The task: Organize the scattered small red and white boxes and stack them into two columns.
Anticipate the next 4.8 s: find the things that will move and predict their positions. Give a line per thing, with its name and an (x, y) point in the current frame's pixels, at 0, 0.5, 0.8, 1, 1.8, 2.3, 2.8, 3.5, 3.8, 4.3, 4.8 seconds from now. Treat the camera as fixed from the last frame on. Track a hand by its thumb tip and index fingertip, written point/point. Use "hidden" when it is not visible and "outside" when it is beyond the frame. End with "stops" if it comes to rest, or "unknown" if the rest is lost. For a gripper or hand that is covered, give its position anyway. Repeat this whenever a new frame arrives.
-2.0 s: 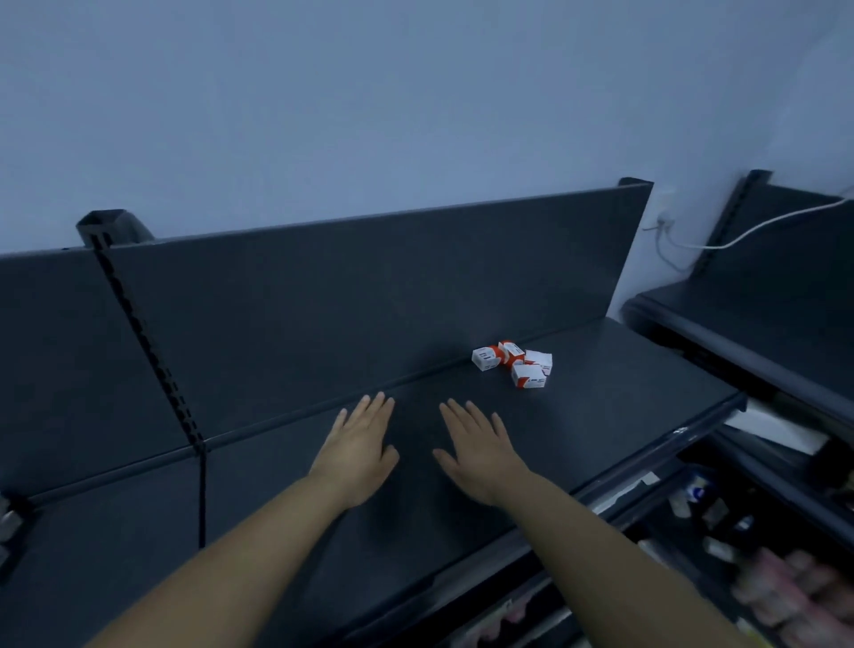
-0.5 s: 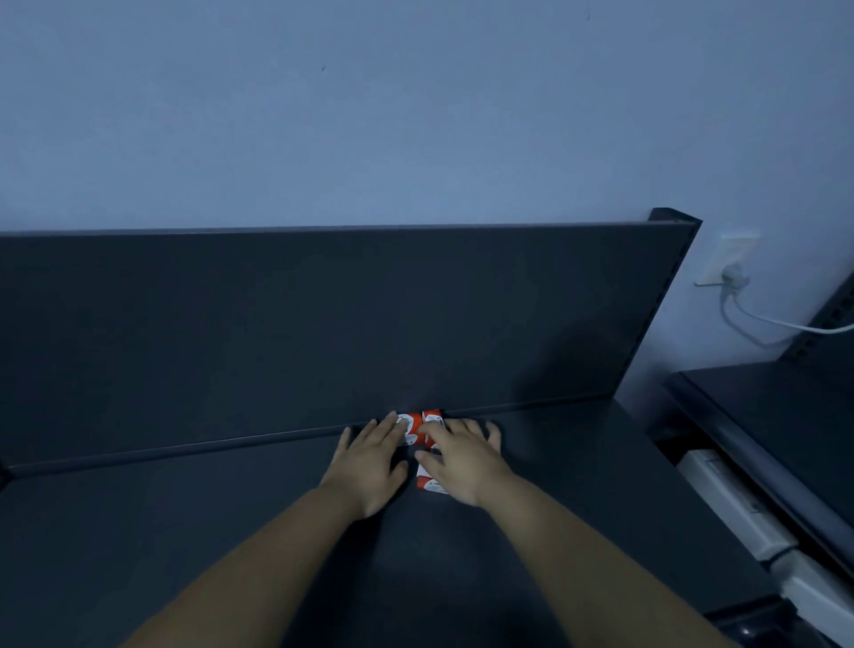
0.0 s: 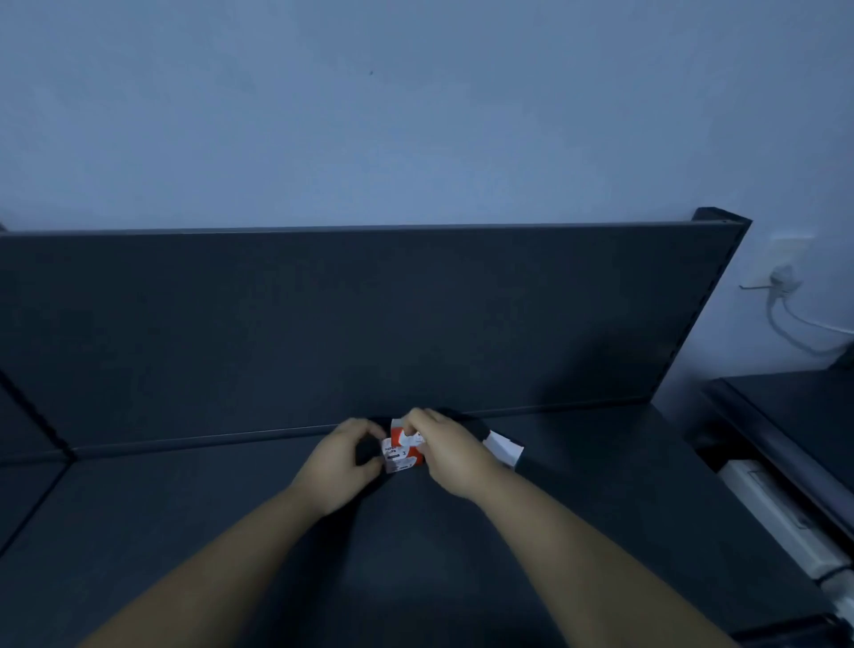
pair of small orange and white boxes: (399, 450) (399, 444) (405, 443) (414, 445) (408, 454) (236, 480) (34, 558) outside outside outside outside
pair of small orange and white boxes: (502, 450) (502, 450) (471, 468) (477, 460) (472, 451) (327, 469) (162, 533) outside outside outside outside
left hand: (380, 460)/(387, 439) (408, 462)/(393, 408) (406, 456)/(399, 421) (411, 456)/(407, 424) (418, 478)/(410, 450) (248, 506)/(252, 476) (54, 585)/(61, 551) outside outside outside outside
right hand: (434, 446)/(411, 439) (428, 452)/(418, 428) (450, 484)/(463, 459) (460, 475)/(473, 456) (467, 472)/(476, 437) (321, 488)/(340, 451) (153, 551)/(189, 503) outside outside outside outside

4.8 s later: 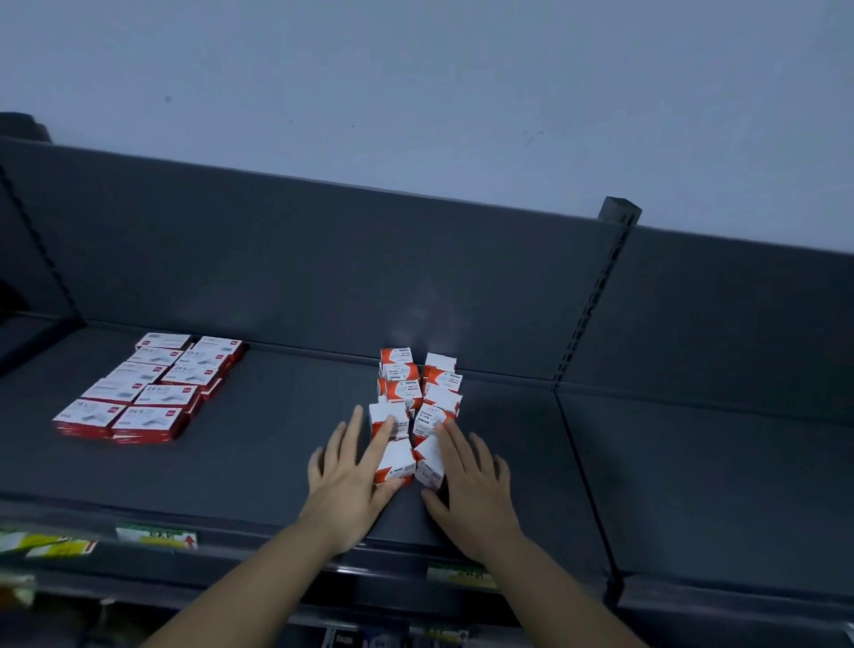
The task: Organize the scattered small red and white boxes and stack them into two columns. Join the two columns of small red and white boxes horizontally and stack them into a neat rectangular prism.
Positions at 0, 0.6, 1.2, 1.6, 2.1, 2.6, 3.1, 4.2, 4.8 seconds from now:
pair of small orange and white boxes: (430, 461) (450, 461) stops
red and white staple box: (89, 413) (89, 413) (89, 413) (89, 413) (89, 413) (86, 413) (67, 417) (68, 471) (86, 454)
red and white staple box: (147, 420) (147, 420) (147, 420) (147, 420) (147, 420) (155, 423) (139, 426) (149, 456) (167, 462)
left hand: (399, 470)/(387, 415) (317, 430)/(309, 381) (106, 423)/(139, 370) (104, 430)/(100, 380) (86, 441)/(88, 381) (76, 424)/(88, 386) (65, 426)/(72, 391) (67, 469)/(81, 457) (80, 468)/(104, 435)
right hand: (426, 486)/(441, 424) (353, 424)/(379, 401) (135, 439)/(184, 395) (125, 455)/(163, 399) (134, 439)/(168, 393) (153, 445)/(167, 415) (143, 442)/(145, 418) (147, 474)/(155, 453) (163, 467)/(186, 448)

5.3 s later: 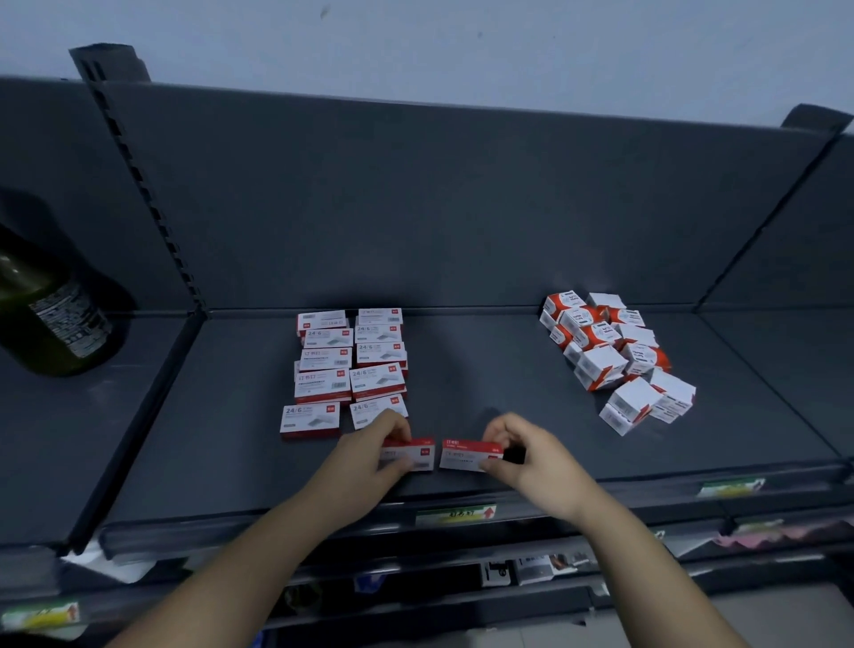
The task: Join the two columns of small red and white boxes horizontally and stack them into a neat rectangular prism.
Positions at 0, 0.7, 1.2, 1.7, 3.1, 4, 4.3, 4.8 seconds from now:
red and white staple box: (407, 456) (416, 446) (418, 427) (411, 464) stops
red and white staple box: (471, 456) (479, 450) (482, 428) (475, 467) stops
red and white staple box: (310, 420) (310, 420) (310, 420) (310, 420) (310, 420) (315, 420) (342, 425) (407, 420)
red and white staple box: (379, 412) (379, 412) (379, 412) (379, 412) (379, 412) (378, 413) (405, 417) (461, 414)
left hand: (412, 461)/(411, 445) (401, 445)/(416, 420) (409, 458)/(420, 410) (405, 477)/(428, 452) (414, 467)/(431, 448) (321, 425)/(306, 402) (353, 431)/(310, 415) (415, 432)/(402, 404)
right hand: (481, 466)/(486, 451) (486, 435)/(474, 437) (495, 416)/(480, 410) (487, 469)/(479, 454) (473, 460)/(464, 456) (365, 409)/(400, 405) (393, 419)/(432, 413) (470, 430)/(467, 407)

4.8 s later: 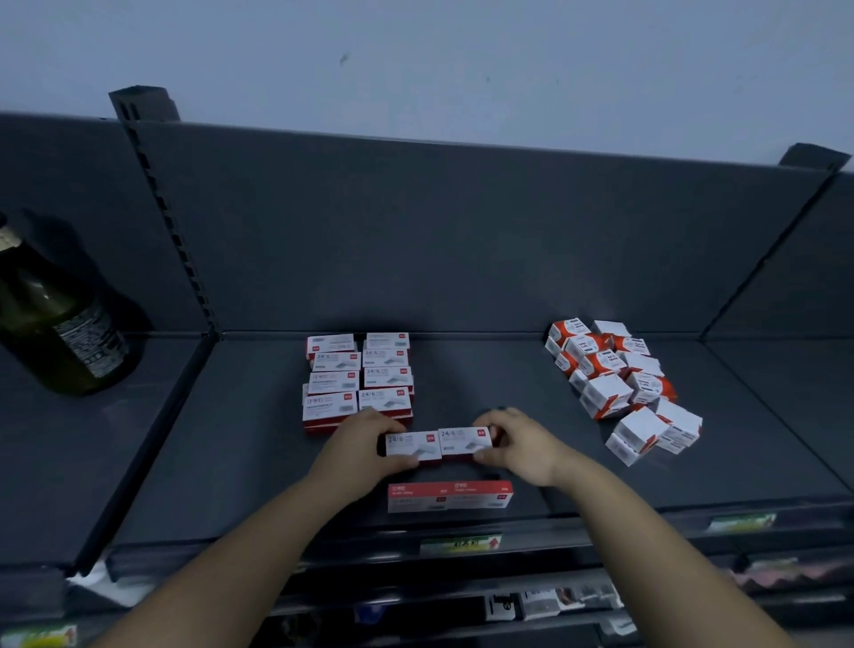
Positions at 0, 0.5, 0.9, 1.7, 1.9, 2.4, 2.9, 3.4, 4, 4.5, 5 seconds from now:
red and white staple box: (412, 446) (409, 443) (393, 445) (396, 444) (393, 441) (414, 442) (417, 454) (419, 462) (422, 474) stops
red and white staple box: (466, 441) (466, 439) (474, 453) (483, 447) (480, 448) (470, 446) (474, 456) (475, 460) (478, 471) stops
left hand: (420, 459)/(408, 429) (408, 457)/(403, 420) (396, 456)/(399, 440) (392, 457)/(392, 431) (385, 454)/(390, 426) (399, 452)/(411, 417) (392, 458)/(416, 437) (400, 458)/(418, 449) (395, 471)/(418, 464) stops
right hand: (475, 457)/(472, 434) (469, 457)/(473, 432) (488, 457)/(483, 442) (489, 456)/(494, 439) (491, 454)/(492, 439) (480, 452)/(480, 437) (491, 459)/(487, 446) (494, 454)/(475, 449) (495, 466)/(479, 461) stops

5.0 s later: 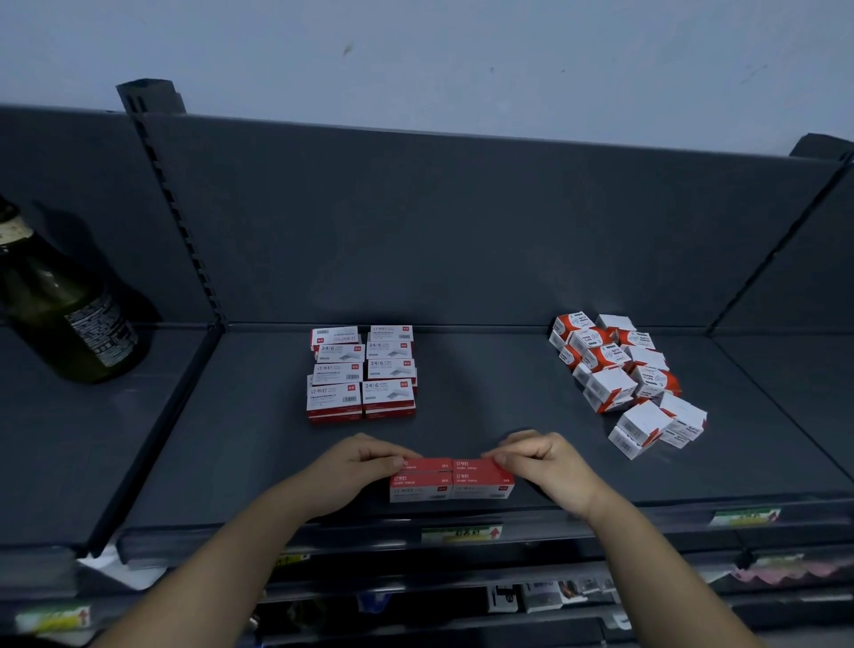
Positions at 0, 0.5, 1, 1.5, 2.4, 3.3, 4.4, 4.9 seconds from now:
red and white staple box: (334, 395) (334, 395) (336, 396) (334, 404) (420, 417) (427, 426) (421, 444) (422, 448)
red and white staple box: (388, 391) (388, 391) (386, 390) (396, 395) (484, 421) (478, 427) (481, 442) (477, 448)
left hand: (403, 462)/(423, 457) (390, 442)/(409, 438) (327, 400)/(307, 385) (328, 416)/(315, 396) (405, 423)/(399, 405) (399, 421)/(412, 410) (385, 438)/(412, 423) (408, 436)/(423, 442)
right hand: (494, 458)/(481, 457) (494, 456)/(480, 455) (408, 387)/(409, 386) (397, 396)/(420, 385) (498, 416)/(491, 411) (489, 432)/(479, 409) (517, 462)/(482, 427) (483, 443)/(468, 439)

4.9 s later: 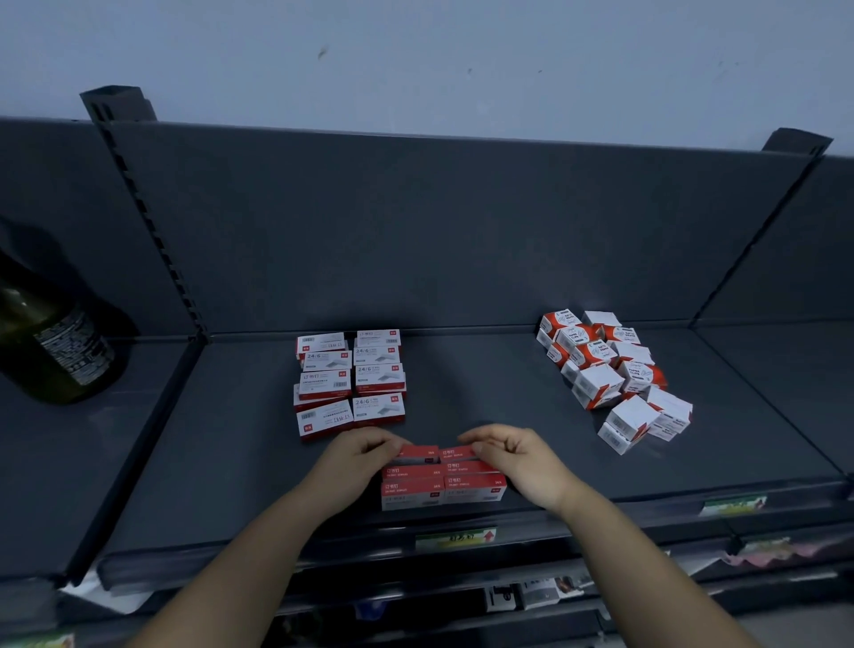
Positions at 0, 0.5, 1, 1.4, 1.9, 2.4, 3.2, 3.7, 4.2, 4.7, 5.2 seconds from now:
red and white staple box: (324, 418) (324, 418) (324, 418) (324, 418) (325, 417) (388, 417) (394, 411) (379, 407) (384, 396) (370, 398) (375, 402)
red and white staple box: (378, 408) (378, 408) (378, 408) (378, 408) (376, 409) (443, 416) (456, 414) (457, 413) (457, 412) (461, 413) (462, 436)
left hand: (399, 443)/(415, 449) (402, 451)/(420, 453) (405, 451)/(422, 451) (360, 423)/(369, 421) (323, 418)/(300, 419) (385, 418)/(369, 403) (382, 429)/(380, 397) (373, 424)/(361, 403) (389, 399)/(390, 390) (369, 412)/(365, 378) (377, 421)/(369, 387)
right hand: (474, 447)/(460, 443) (474, 452)/(462, 448) (476, 455)/(463, 449) (476, 425)/(466, 421) (373, 403)/(407, 392) (452, 419)/(459, 411) (466, 424)/(470, 407) (466, 425)/(474, 408) (467, 427)/(475, 407) (474, 421)/(469, 408) (470, 436)/(462, 415)

